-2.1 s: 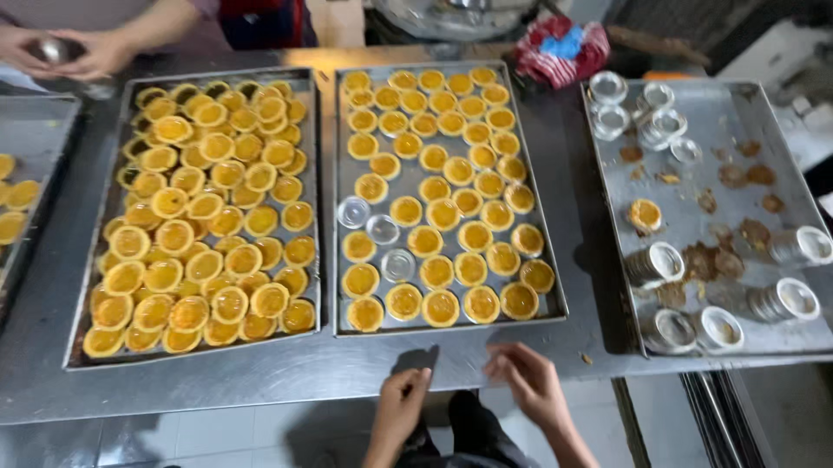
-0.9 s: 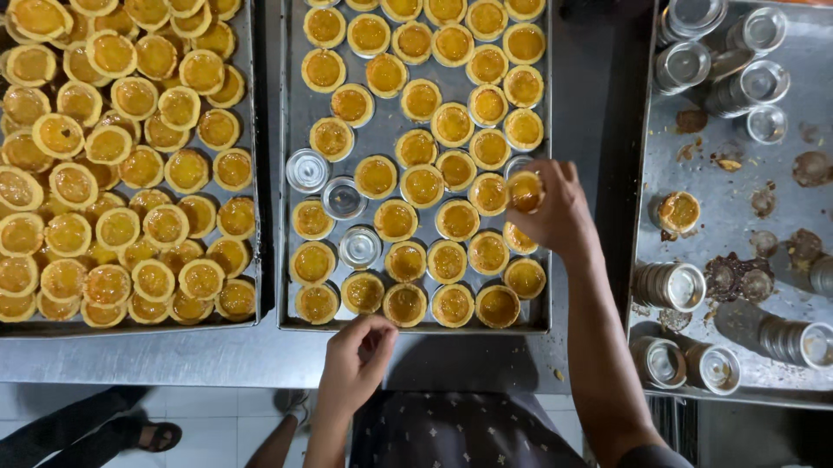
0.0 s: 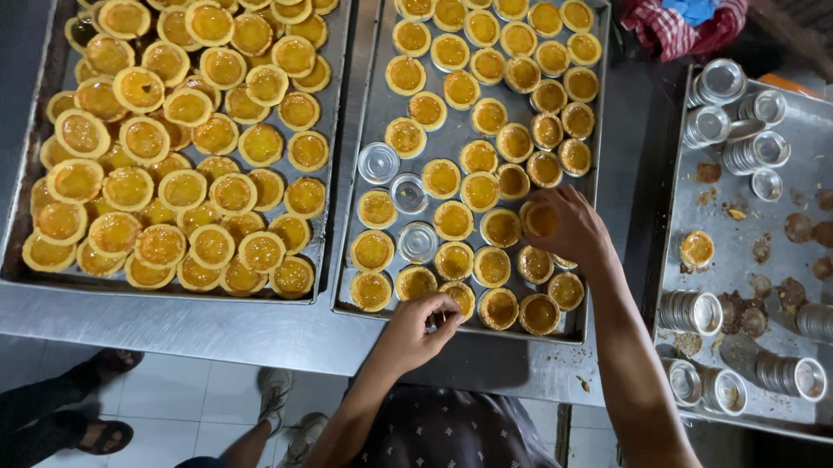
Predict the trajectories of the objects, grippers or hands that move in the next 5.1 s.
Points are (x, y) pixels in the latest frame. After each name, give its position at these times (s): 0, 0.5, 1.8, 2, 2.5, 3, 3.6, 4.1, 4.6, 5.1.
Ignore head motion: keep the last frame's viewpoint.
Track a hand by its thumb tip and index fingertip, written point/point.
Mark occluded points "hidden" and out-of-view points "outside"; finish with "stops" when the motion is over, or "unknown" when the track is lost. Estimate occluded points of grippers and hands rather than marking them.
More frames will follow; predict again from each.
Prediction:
small stack of egg tarts: (539, 217) (511, 268) (497, 228) (493, 227) (500, 222) (456, 153) (421, 122) (434, 126) (415, 186) (423, 232)
small round metal tart tin: (537, 228) (502, 268) (400, 237) (412, 240) stops
small round metal tart tin: hidden hidden hidden hidden hidden hidden hidden hidden (410, 191) (412, 240)
left hand: (462, 317)/(460, 315) (497, 303)/(495, 241) (409, 243)/(387, 205) (411, 257)/(391, 222) (438, 267)/(428, 234) (415, 289)/(407, 258) (384, 288)/(383, 265) (383, 251)/(383, 224) (399, 220)/(382, 163) (421, 273)/(421, 214)
right hand: (526, 244)/(534, 196) (497, 287)/(502, 241) (485, 240)/(490, 209) (487, 240)/(494, 205) (489, 233)/(503, 203) (449, 173)/(449, 130) (423, 145)/(420, 107) (428, 153)/(437, 112) (415, 200)/(414, 168) (420, 251)/(420, 215)

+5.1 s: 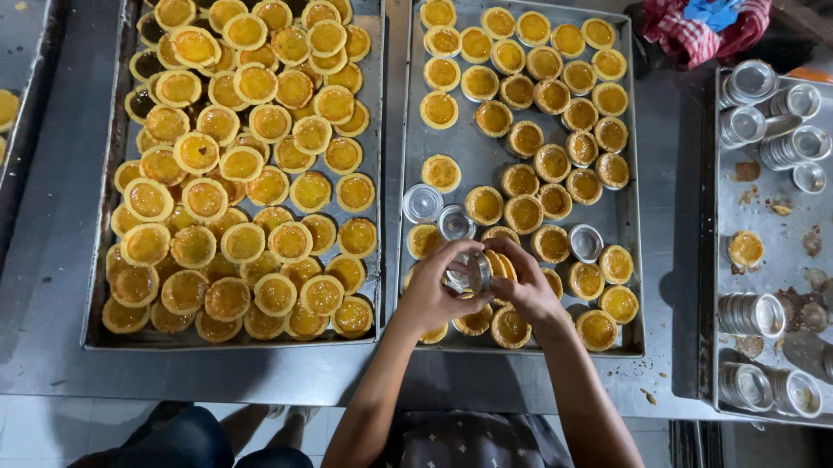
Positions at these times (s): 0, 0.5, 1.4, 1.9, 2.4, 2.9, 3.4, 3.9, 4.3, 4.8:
small stack of egg tarts: (500, 269) (507, 269) (484, 84) (472, 96) (513, 46) (537, 31) (533, 31) (510, 58) (509, 63) (521, 47)
left hand: (493, 305)/(486, 247) (496, 301)/(487, 248) (482, 187)/(469, 166) (456, 125)/(440, 97) (477, 143)/(460, 108) (469, 162)/(452, 138) (461, 172)/(437, 137) (461, 184)/(428, 149) (456, 198)/(423, 159) (456, 203)/(422, 162)
right hand: (487, 282)/(478, 244) (493, 283)/(483, 249) (479, 101)/(483, 65) (463, 111)/(469, 80) (495, 70)/(509, 37) (522, 44)/(534, 17) (524, 40)/(533, 19) (501, 68)/(507, 39) (501, 73)/(509, 50) (508, 51)/(505, 40)

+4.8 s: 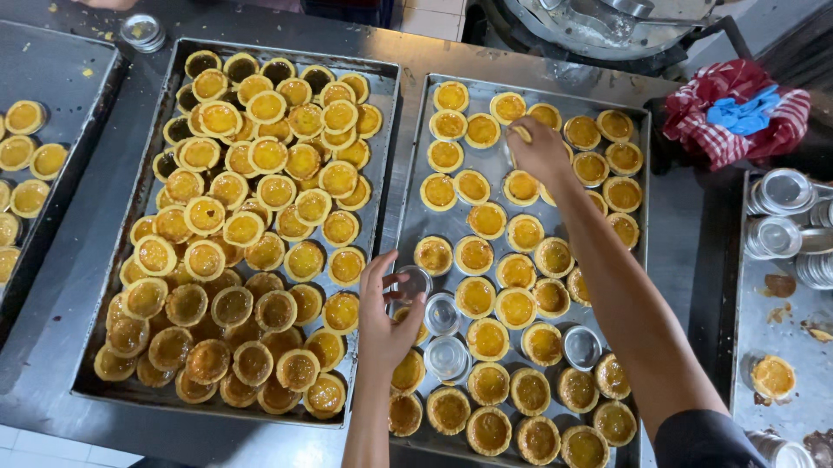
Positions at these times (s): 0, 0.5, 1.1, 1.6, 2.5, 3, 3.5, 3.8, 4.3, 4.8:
small stack of egg tarts: (519, 135) (520, 203) (511, 238) (521, 254) (525, 279) (525, 380) (523, 367) (522, 364) (523, 366) (514, 368)
small round metal tart tin: (512, 151) (500, 198) (488, 237) (498, 251) (502, 278) (500, 376) (500, 360) (499, 358) (498, 361) (490, 360)
left hand: (422, 298)/(394, 252) (485, 240)/(464, 190) (505, 265)/(496, 205) (511, 274)/(500, 223) (502, 313)/(506, 250) (502, 412)/(509, 346) (502, 396)/(504, 333) (500, 393)/(503, 333) (509, 397)/(501, 336) (502, 396)/(488, 332)
right hand: (505, 139)/(505, 127) (511, 171)/(496, 173) (492, 234)/(488, 208) (506, 245)/(501, 225) (502, 279)/(505, 248) (502, 380)/(505, 341) (501, 380)/(508, 327) (501, 374)/(511, 327) (497, 377)/(508, 327) (488, 386)/(491, 329)

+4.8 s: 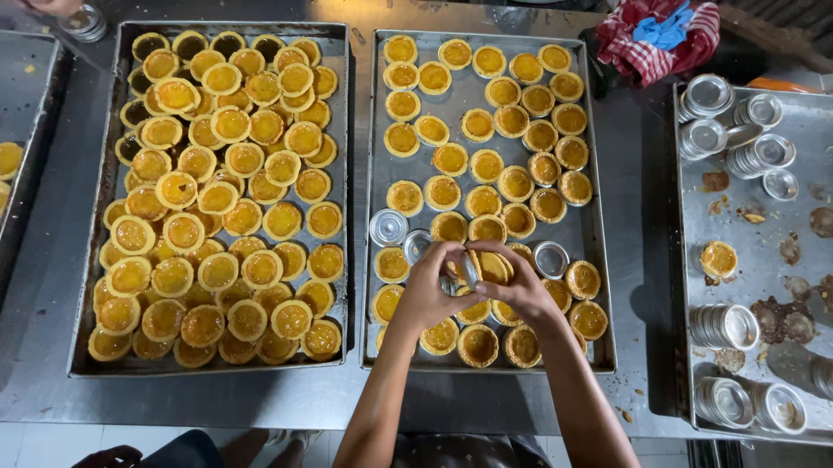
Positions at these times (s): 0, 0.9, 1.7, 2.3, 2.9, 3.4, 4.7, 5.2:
small stack of egg tarts: (492, 269) (487, 256) (485, 254) (483, 271) (476, 241) (471, 250) (301, 225) (301, 229)
small round metal tart tin: (470, 268) (462, 261) (466, 252) (464, 261) (455, 242) (442, 264) (429, 230) (429, 230)
left hand: (486, 297)/(465, 248) (480, 292)/(455, 244) (478, 277)/(456, 240) (463, 282)/(477, 233) (466, 258)/(457, 260) (431, 237)/(446, 259) (141, 402)/(109, 395) (139, 389)/(106, 395)
right hand: (471, 287)/(468, 241) (468, 282)/(464, 233) (482, 242)/(477, 229) (476, 241)/(465, 251) (463, 262)/(462, 219) (470, 274)/(445, 239) (302, 243)/(287, 210) (305, 251)/(294, 221)

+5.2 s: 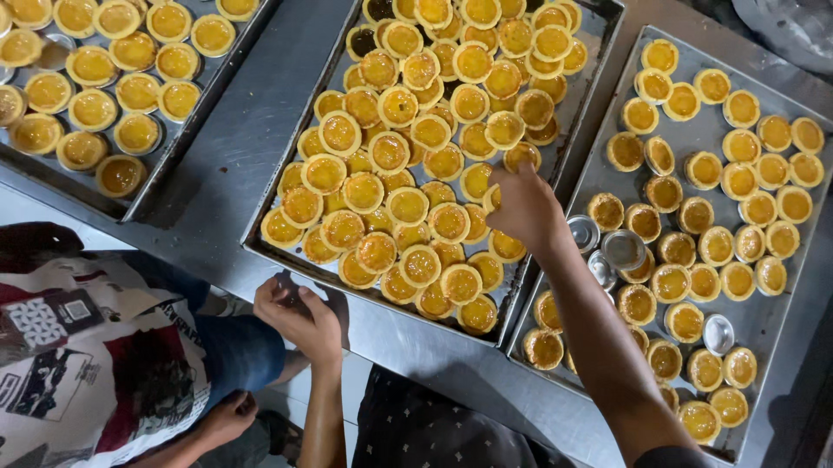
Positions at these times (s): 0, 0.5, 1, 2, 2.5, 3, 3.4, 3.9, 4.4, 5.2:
metal baking tray of tarts and tins: (683, 241) (683, 241) (683, 241) (683, 241) (683, 241) (680, 253) (686, 285) (705, 298) (680, 260) (680, 260)
small stack of egg tarts: (496, 199) (440, 165) hidden hidden hidden hidden hidden hidden hidden hidden
left hand: (300, 288)/(271, 281) (305, 286)/(275, 278) (304, 295)/(277, 282) (545, 314)/(566, 306) (545, 322)/(553, 303) (569, 300)/(524, 280) (571, 306)/(532, 298) (552, 309)/(528, 319) (588, 314)/(552, 293) (297, 373)/(278, 360)
right hand: (490, 222)/(490, 188) (431, 194)/(438, 154) (521, 225)/(545, 180) (620, 289)/(634, 263) (763, 348)/(789, 343) (768, 354)/(755, 355) (774, 365)/(768, 393) (776, 377)/(768, 403) (744, 350)/(746, 359) (582, 309)/(575, 288)

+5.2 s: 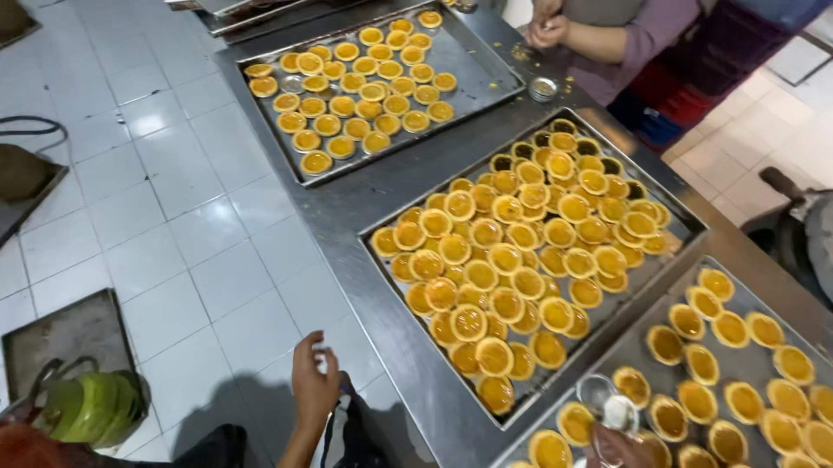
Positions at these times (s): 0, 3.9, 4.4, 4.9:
right hand: (599, 447)/(599, 421) outside outside outside

